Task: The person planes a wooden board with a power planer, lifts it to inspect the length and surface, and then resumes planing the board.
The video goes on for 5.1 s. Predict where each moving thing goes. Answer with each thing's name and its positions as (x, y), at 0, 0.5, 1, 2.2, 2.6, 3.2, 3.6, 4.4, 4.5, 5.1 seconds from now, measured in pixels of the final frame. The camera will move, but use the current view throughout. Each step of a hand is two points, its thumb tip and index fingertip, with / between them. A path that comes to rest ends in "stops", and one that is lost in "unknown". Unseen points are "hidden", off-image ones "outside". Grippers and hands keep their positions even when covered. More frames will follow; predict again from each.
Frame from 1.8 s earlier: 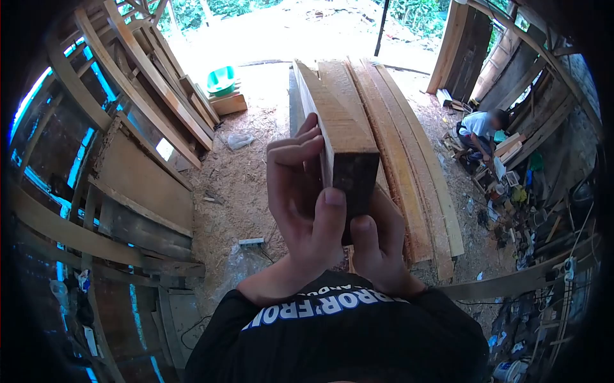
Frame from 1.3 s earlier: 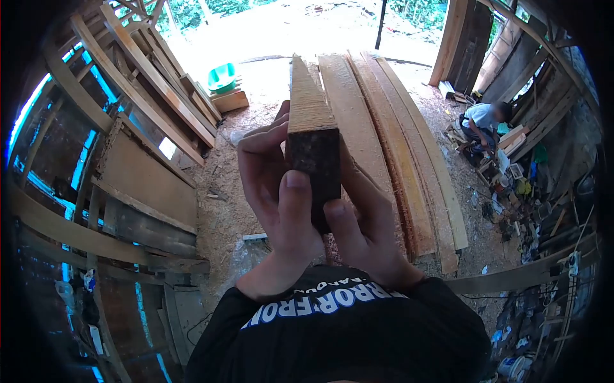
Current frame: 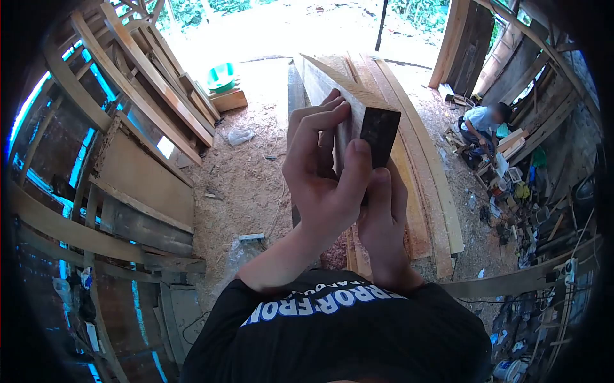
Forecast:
long narrow wooden board: (341, 96) (343, 96) (333, 101) (292, 185) (295, 172) (292, 176) (275, 231) stops
red power planer: hidden hidden hidden (392, 294) (392, 294) (392, 294) (392, 294) (386, 296) (381, 295) (319, 311)
black power cord: hidden hidden hidden hidden hidden hidden (354, 368) (354, 368) (354, 368) (339, 358)
left hand: (353, 143)/(344, 109) (369, 145)/(358, 113) (359, 155)/(352, 130) (311, 266)/(315, 253) (296, 273)/(297, 268) (246, 338)/(254, 343) (270, 313)/(266, 312) (266, 350)/(267, 347) (263, 356)/(265, 353) (325, 365)/(330, 360)
right hand: (383, 167)/(359, 138) (390, 170)/(368, 137) (379, 185)/(363, 149) (314, 272)/(316, 267) (306, 278)/(313, 276) (307, 280)/(314, 278) (339, 298)/(341, 293) (382, 312)/(383, 312) (379, 312)/(380, 315) outside

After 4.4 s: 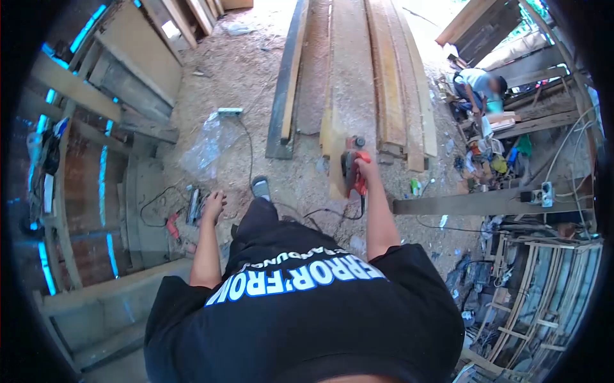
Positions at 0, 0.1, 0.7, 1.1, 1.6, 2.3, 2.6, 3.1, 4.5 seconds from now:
red power planer: (355, 168) (350, 167) (297, 86) (308, 102) (296, 191) (280, 179) (279, 184) (288, 176) (291, 146)
black power cord: (321, 211) (321, 211) (302, 193) (257, 182) (195, 174) (201, 147) (205, 140) (208, 139) (224, 105)
left hand: (222, 190)/(224, 191) (217, 196)/(220, 196) (286, 184)/(291, 190) (196, 163)/(197, 171) (156, 141)/(157, 154) (162, 123)/(162, 132) (165, 122)/(164, 131) (167, 123)/(162, 133) (190, 88)/(183, 98)
right hand: (353, 161)/(353, 162) (349, 163)/(350, 167) (308, 108)/(306, 99) (287, 102)/(287, 94) (276, 177)/(280, 178) (267, 167)/(270, 169) (268, 163)/(271, 167) (282, 152)/(279, 164) (285, 116)/(285, 126)

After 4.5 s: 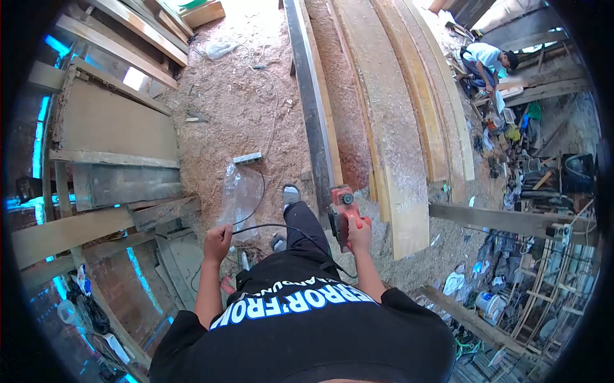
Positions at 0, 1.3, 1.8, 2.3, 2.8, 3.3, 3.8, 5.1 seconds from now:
red power planer: (346, 215) (333, 122) (324, 76) (315, 39) (308, 14) outside outside outside
black power cord: (280, 226) (277, 110) (271, 56) (269, 26) (267, 5) outside outside outside
left hand: (230, 225)/(226, 235) (231, 100)/(223, 111) (236, 48)/(228, 57) (230, 21)/(222, 29) (232, 1)/(224, 7) outside outside outside
right hand: (352, 216)/(351, 222) (337, 121)/(338, 131) (326, 75)/(330, 84) (318, 35)/(321, 45) (311, 10)/(315, 19) outside outside outside

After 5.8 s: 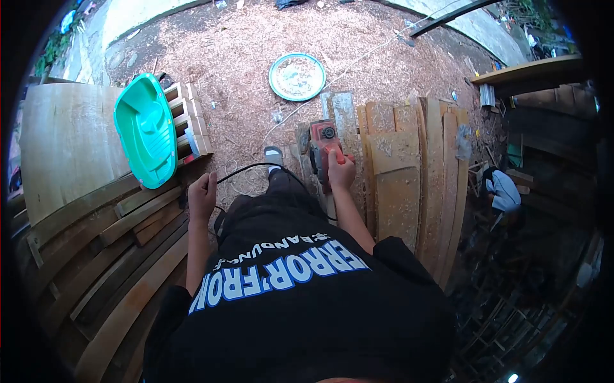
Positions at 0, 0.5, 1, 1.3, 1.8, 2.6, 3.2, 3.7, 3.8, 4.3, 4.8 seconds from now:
red power planer: (326, 151) (330, 136) (342, 241) (343, 287) (346, 322) (346, 369) (351, 378) (353, 382) outside outside (348, 380)
black power cord: (267, 164) (243, 173) (243, 266) (256, 296) (285, 345) outside outside outside outside outside outside
left hand: (213, 173)/(208, 188) (186, 186)/(187, 198) (198, 263)/(197, 267) (217, 290)/(215, 290) (249, 350)/(246, 348) outside outside outside stops
right hand: (333, 150)/(335, 158) (338, 125)/(336, 135) (348, 237)/(349, 237) (346, 287)/(348, 285) (348, 322)/(349, 317) (348, 368)/(349, 369) (351, 378)/(351, 378) outside/(354, 382) outside outside (351, 380)/(350, 380)

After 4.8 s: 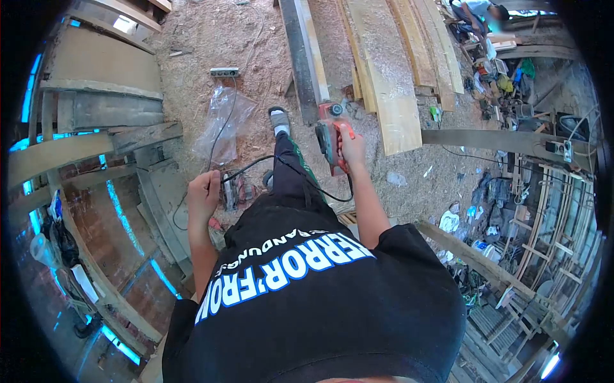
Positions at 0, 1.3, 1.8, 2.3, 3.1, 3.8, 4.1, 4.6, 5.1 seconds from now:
red power planer: (334, 135) (323, 45) (314, 10) outside outside outside outside outside outside
black power cord: (275, 157) (280, 30) outside outside outside outside outside outside hidden
left hand: (216, 172)/(212, 186) (226, 28)/(218, 40) outside outside outside outside outside unknown
right hand: (342, 126)/(339, 141) (327, 46)/(328, 58) (316, 8)/(318, 19) outside outside outside outside outside outside

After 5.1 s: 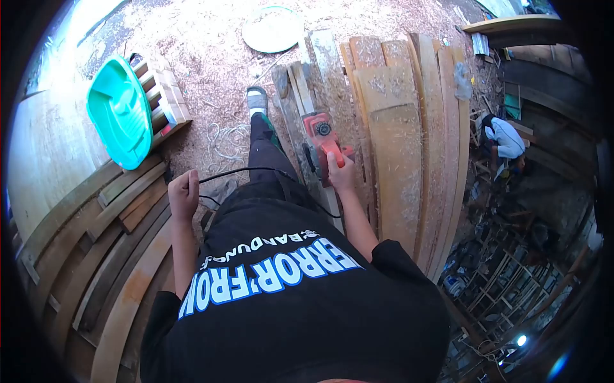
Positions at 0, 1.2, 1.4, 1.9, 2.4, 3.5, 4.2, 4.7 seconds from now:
red power planer: (323, 146) (335, 202) (344, 248) (357, 303) (362, 330) (364, 352) (371, 357) (382, 346)
black power cord: (264, 169) (213, 229) (230, 269) (299, 325) (319, 351) (343, 364) (348, 363) (361, 349)
left hand: (194, 170)/(190, 186) (163, 246)/(169, 253) (183, 281)/(186, 283) (252, 342)/(251, 339) (293, 365)/(290, 364) (327, 371)/(324, 370) (334, 368)/(332, 367) (349, 357)/(346, 355)
right hand: (330, 154)/(329, 158) (340, 192)/(342, 187) (351, 244)/(351, 239) (360, 302)/(360, 300) (366, 328)/(365, 327) (366, 352)/(366, 352) (376, 356)/(373, 356) (386, 345)/(384, 345)

